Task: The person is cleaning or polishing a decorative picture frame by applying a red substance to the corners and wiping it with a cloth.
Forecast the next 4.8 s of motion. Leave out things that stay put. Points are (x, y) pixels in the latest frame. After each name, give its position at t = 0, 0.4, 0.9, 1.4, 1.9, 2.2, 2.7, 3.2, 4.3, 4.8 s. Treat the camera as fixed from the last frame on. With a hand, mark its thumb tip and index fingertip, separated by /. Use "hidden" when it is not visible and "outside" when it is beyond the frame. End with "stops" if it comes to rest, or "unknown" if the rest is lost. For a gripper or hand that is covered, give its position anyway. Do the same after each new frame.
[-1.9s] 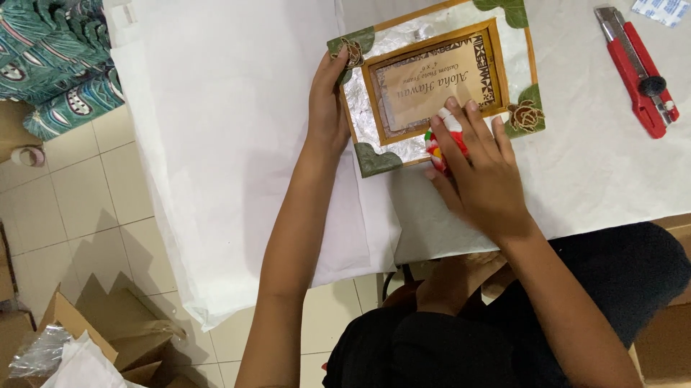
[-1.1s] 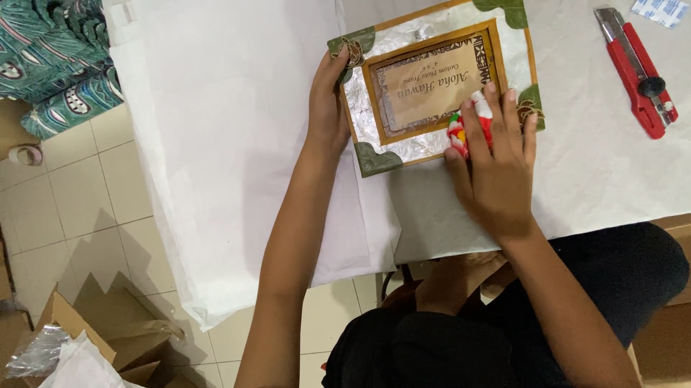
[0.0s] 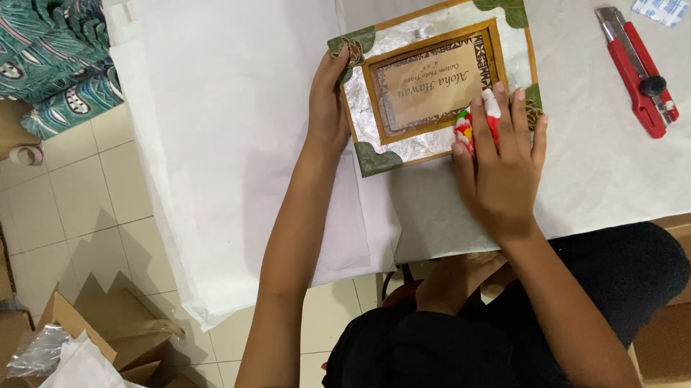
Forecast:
red and white floral cloth: (477, 121) (451, 136) (450, 136) (483, 119) (459, 131) (448, 140) (470, 124) (474, 122) (479, 121) (456, 132)
right hand: (458, 140)/(476, 98) (430, 162)/(440, 116) (434, 158)/(437, 118) (464, 136)/(481, 95) (436, 155)/(452, 109) (426, 166)/(436, 118) (451, 144)/(465, 102) (452, 143)/(472, 99) (459, 138)/(479, 93) (432, 157)/(449, 110)

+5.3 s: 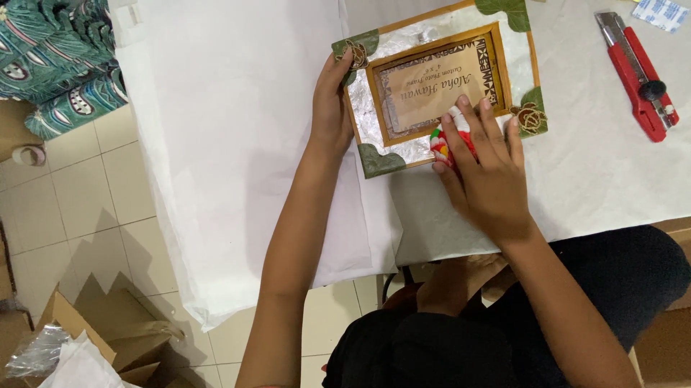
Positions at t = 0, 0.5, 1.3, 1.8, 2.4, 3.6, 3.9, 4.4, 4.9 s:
red and white floral cloth: (452, 138) (491, 122) (450, 143) (466, 130) (459, 133) (482, 123) (470, 129) (438, 152) (451, 139)
right hand: (434, 161)/(443, 118) (470, 136)/(493, 96) (428, 167)/(441, 118) (448, 150)/(460, 107) (437, 155)/(452, 113) (462, 140)/(482, 99) (444, 151)/(469, 102) (421, 180)/(426, 130) (434, 161)/(444, 118)

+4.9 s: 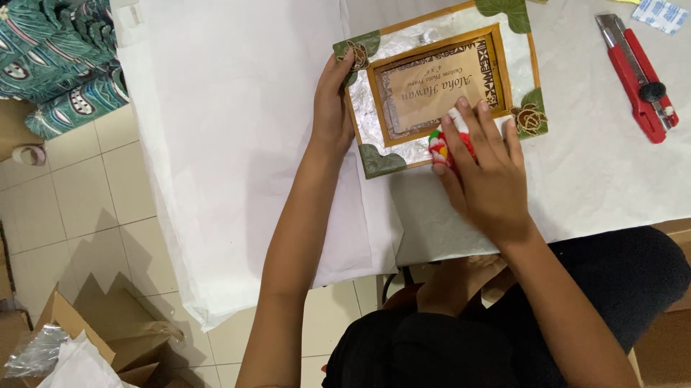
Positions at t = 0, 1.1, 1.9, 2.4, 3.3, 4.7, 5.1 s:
red and white floral cloth: (451, 139) (433, 158) (454, 142) (430, 161) (442, 148) (430, 159) (433, 157)
right hand: (435, 161)/(444, 119) (419, 186)/(416, 141) (445, 151)/(457, 113) (422, 182)/(423, 134) (437, 160)/(440, 121) (420, 180)/(419, 136) (423, 173)/(423, 133)

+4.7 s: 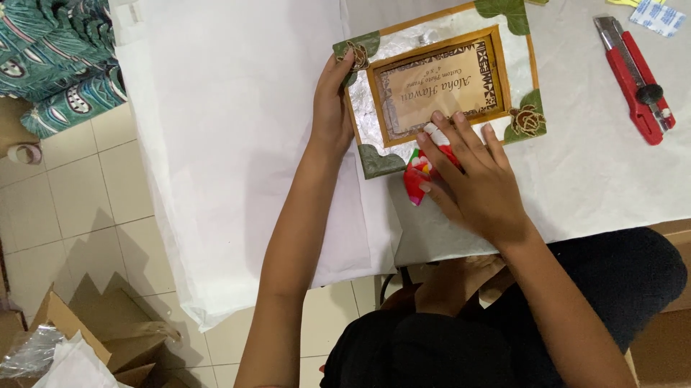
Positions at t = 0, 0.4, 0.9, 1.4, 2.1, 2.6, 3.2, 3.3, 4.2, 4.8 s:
red and white floral cloth: (430, 160) (433, 158) (449, 144) (474, 131) (499, 127) (483, 129) (500, 123) (498, 124) (450, 145) (468, 134)
right hand: (420, 180)/(419, 137) (423, 173)/(423, 134) (442, 154)/(449, 115) (467, 139)/(489, 97) (487, 133)/(535, 94) (476, 138)/(508, 95) (488, 133)/(536, 92) (486, 133)/(529, 94) (436, 161)/(457, 113) (463, 143)/(489, 99)

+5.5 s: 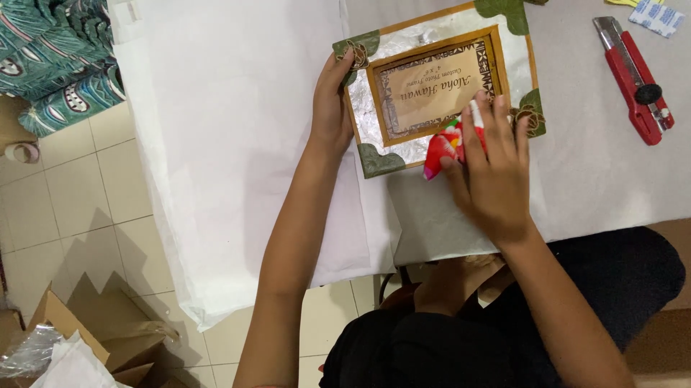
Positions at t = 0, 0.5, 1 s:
red and white floral cloth: (453, 142) (434, 155) (452, 142)
right hand: (442, 156)/(466, 108) (429, 168)/(434, 128) (451, 147)/(466, 108)

